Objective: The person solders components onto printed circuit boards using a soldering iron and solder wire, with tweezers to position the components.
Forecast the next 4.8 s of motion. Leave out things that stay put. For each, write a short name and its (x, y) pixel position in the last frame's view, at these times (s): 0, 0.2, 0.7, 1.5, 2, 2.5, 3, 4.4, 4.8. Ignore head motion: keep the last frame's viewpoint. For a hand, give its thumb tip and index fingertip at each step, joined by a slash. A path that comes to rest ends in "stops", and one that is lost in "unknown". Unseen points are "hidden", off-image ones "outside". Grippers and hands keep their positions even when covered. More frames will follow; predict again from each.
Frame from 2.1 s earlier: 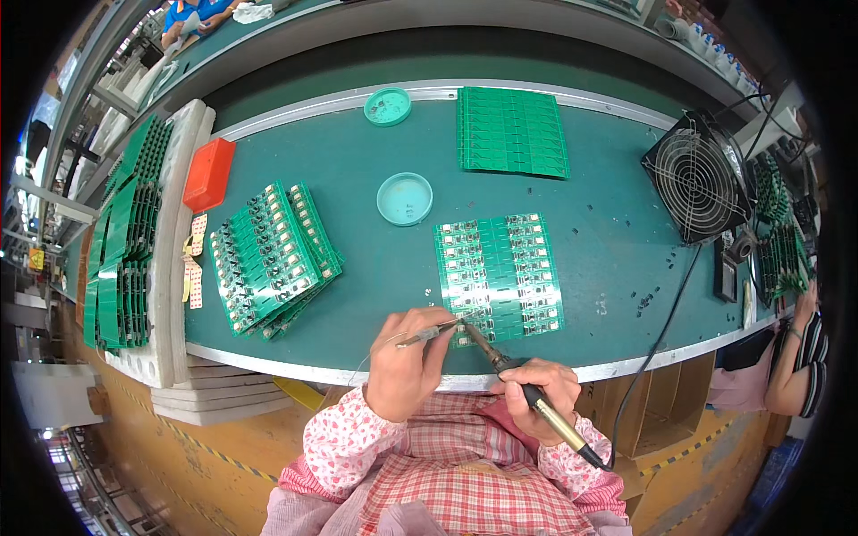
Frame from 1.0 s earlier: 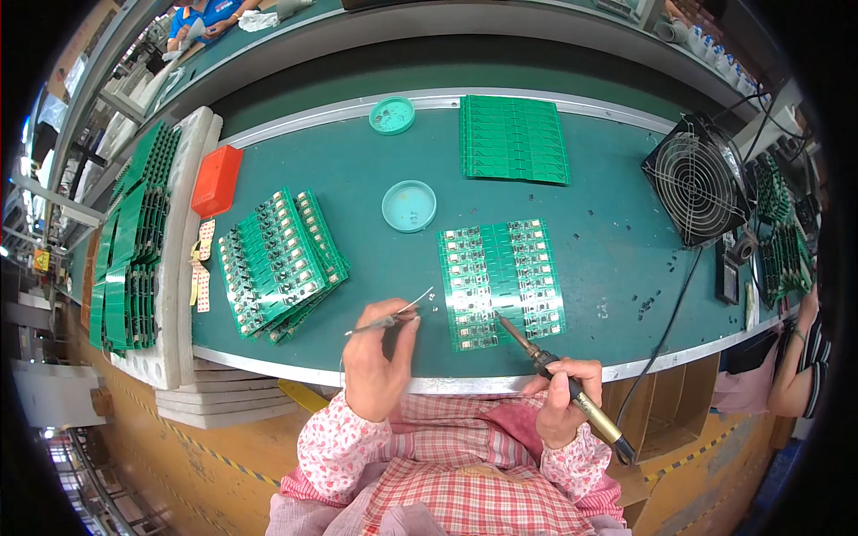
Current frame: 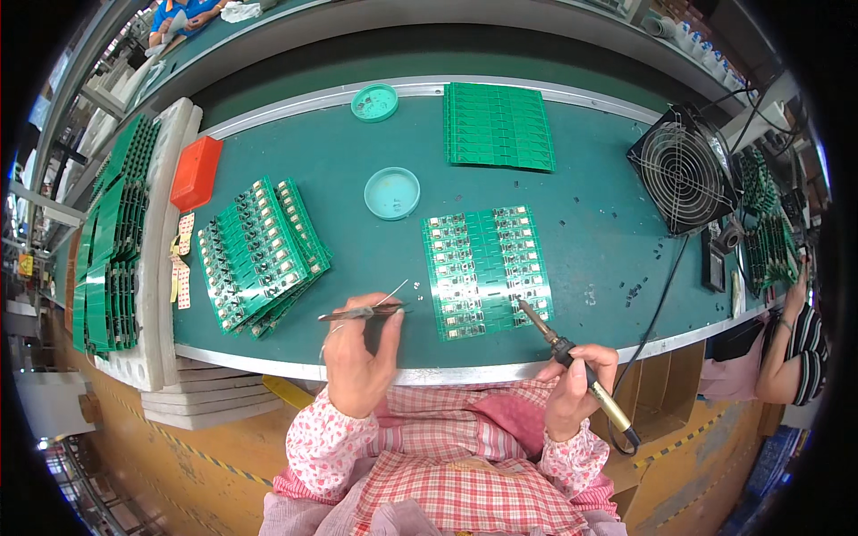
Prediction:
soldering iron: (579, 370) (554, 349) (563, 290) (565, 417) (560, 415) (568, 416) (564, 411) (556, 415) (593, 334)
metal tweezers: (359, 312) (329, 308) (354, 312) (368, 313) stops
thin solder wire: (366, 310) (324, 318) (311, 343) (454, 337) (455, 336) (456, 337) (462, 336) (466, 405) (381, 321)
left hand: (391, 316)/(385, 302) (351, 330)/(343, 314) (341, 342)/(330, 336) (503, 345)/(497, 345) (505, 342)/(502, 339) (505, 343)/(503, 338) (513, 339)/(510, 333) (504, 405)/(507, 401) (402, 347)/(388, 343)
right hand: (573, 366)/(576, 351) (523, 351)/(544, 323) (550, 310)/(553, 264) (541, 403)/(562, 395) (538, 396)/(555, 388) (546, 399)/(565, 391) (541, 393)/(558, 385) (531, 403)/(536, 392) (541, 355)/(587, 303)

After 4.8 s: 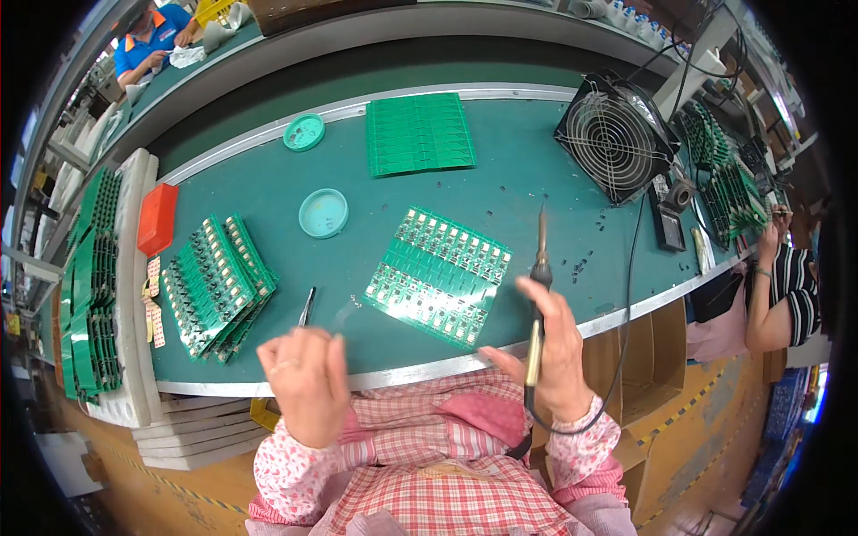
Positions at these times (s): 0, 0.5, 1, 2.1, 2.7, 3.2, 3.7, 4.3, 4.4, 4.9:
soldering iron: (538, 315) (508, 290) (493, 312) hidden (488, 308) (492, 310) (502, 324) (480, 323) stops
metal tweezers: (303, 319) (291, 295) (275, 319) (305, 332) (305, 334) (308, 327) (304, 326) (303, 314) (305, 310) (305, 305)
thin solder wire: (328, 332) (276, 296) (270, 304) (315, 328) (316, 327) (320, 323) (316, 322) (315, 309) (317, 305) (315, 301)
green circuit board panel with components: (438, 276) (432, 267) (417, 278) hidden (417, 280) (417, 284) (414, 283) (433, 291) stops
left hand: (353, 355)/(336, 352) (300, 317)/(290, 298) (301, 332)/(296, 318) (341, 340)/(337, 326) (343, 336)/(337, 324) (348, 332)/(344, 319) (344, 330)/(341, 319) (340, 319)/(336, 306) (341, 316)/(336, 303) (340, 311)/(335, 302)
right hand: (491, 345)/(523, 285) (464, 340)/(499, 250) (453, 345)/(488, 275) unknown

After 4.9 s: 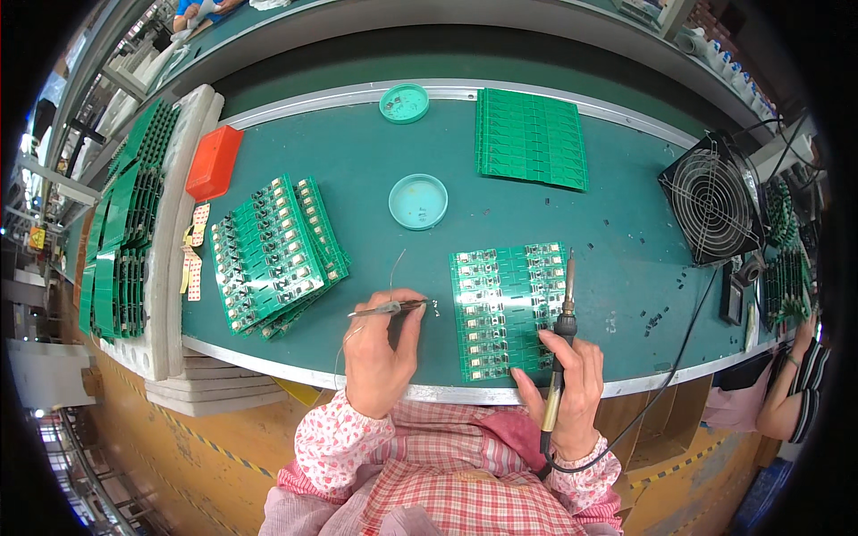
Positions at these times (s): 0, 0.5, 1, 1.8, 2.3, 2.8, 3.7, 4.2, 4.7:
soldering iron: (559, 358) (557, 359) (555, 347) (568, 354) (568, 356) (579, 415) (567, 428) (560, 416) (545, 424)
metal tweezers: (389, 308) (393, 308) (400, 328) (429, 363) (438, 367) stops
thin solder wire: (387, 295) (392, 296) (397, 316) (394, 373) (398, 378) stops
green circuit board panel with components: (511, 311) (510, 312) (505, 300) (507, 293) stops
left hand: (413, 311)/(410, 300) (413, 311)/(411, 301) (422, 328)/(423, 319) (449, 362)/(453, 351) (452, 361)/(458, 351) stops
right hand: (516, 371)/(546, 335) (517, 371)/(545, 336) (528, 352)/(544, 316) (538, 348)/(560, 321) (540, 349)/(560, 323) (552, 412)/(562, 394) (548, 446)/(559, 419) (535, 404)/(536, 398) (521, 414)/(524, 404)

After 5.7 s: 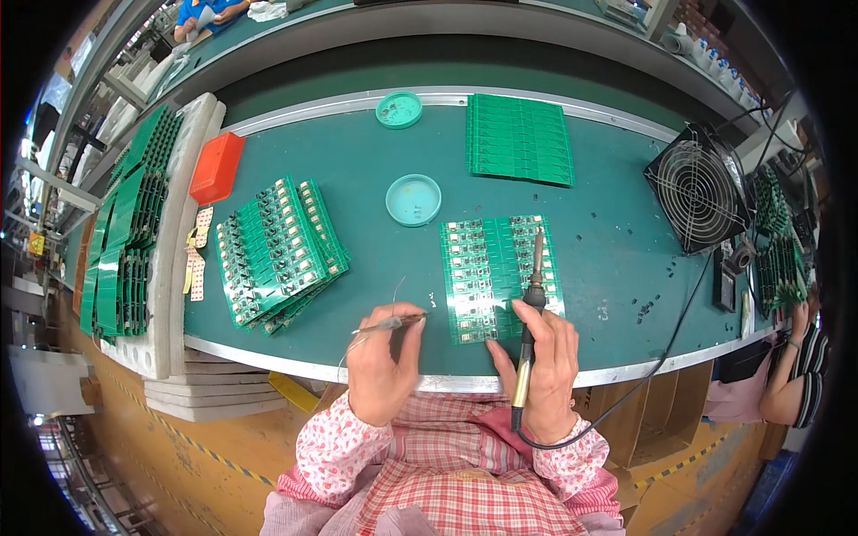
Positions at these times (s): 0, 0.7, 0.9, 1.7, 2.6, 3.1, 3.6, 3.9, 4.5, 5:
soldering iron: (528, 332) (540, 342) (539, 342) (540, 342) (545, 428) (529, 426) (514, 425) (522, 431) (519, 426) (509, 429)
metal tweezers: (390, 323) (396, 315) (397, 319) hidden (423, 354) (428, 356) stops
thin solder wire: (386, 314) (392, 304) (393, 309) hidden (388, 361) stops
right hand: (498, 348)/(520, 306) (506, 346)/(528, 313) (507, 347)/(528, 313) (508, 346)/(529, 314) (525, 419)/(537, 409) (505, 417)/(517, 406) (493, 415)/(501, 409) (500, 420)/(509, 413) (498, 417)/(506, 410) (491, 417)/(498, 412)

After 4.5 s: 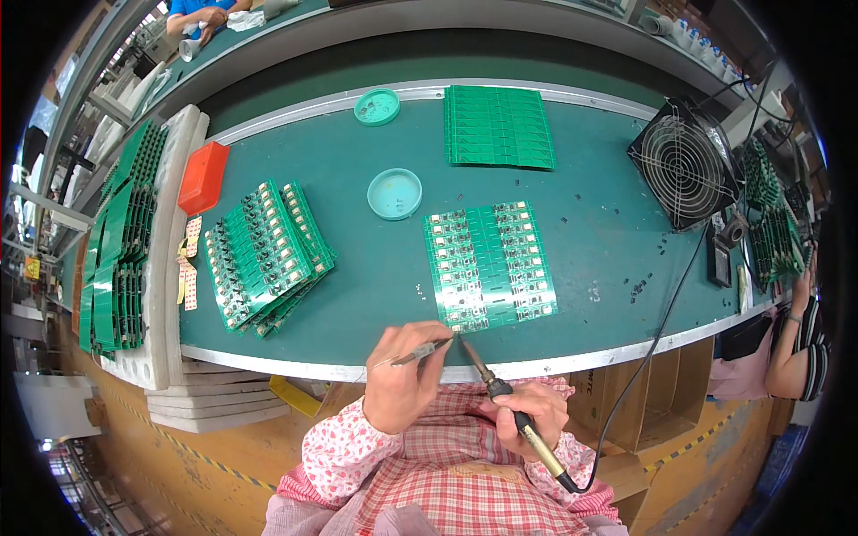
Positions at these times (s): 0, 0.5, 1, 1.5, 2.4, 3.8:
soldering iron: (516, 414) (507, 417) (530, 417) (574, 354) (597, 319) (576, 332)
metal tweezers: (422, 351) (424, 351) (407, 344) (391, 337) (388, 338) (386, 342)
thin solder wire: (383, 360) (383, 360) (381, 350) (378, 340) (384, 336) (393, 333)
green circuit board panel with components: (489, 267) (489, 267) (489, 267) (489, 267) (500, 256) (515, 331)
right hand: (495, 406)/(501, 398) (487, 407)/(493, 401) (509, 412)/(519, 401) (553, 349)/(563, 323) (564, 308)/(598, 287) (541, 344)/(558, 312)

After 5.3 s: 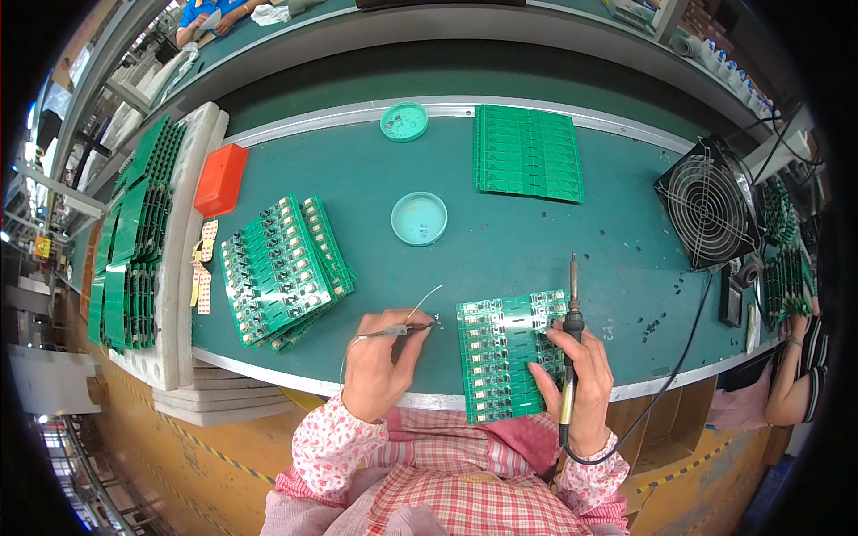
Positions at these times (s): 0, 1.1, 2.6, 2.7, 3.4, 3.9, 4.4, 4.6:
soldering iron: (570, 359) (580, 363) (566, 368) (566, 368) (557, 378) (551, 380) (541, 390) (562, 387)
metal tweezers: (395, 331) (432, 323) (440, 329) stops
thin solder wire: (402, 323) (436, 316) (447, 317) stops
left hand: (420, 334)/(422, 321) (450, 328)/(451, 321) (456, 329)/(459, 318) stops
right hand: (535, 366)/(555, 333) (542, 371)/(566, 335) (539, 364)/(553, 352) (538, 363)/(552, 352) (532, 367)/(538, 360) (520, 373)/(528, 364) (511, 380)/(521, 370) (531, 380)/(540, 371)

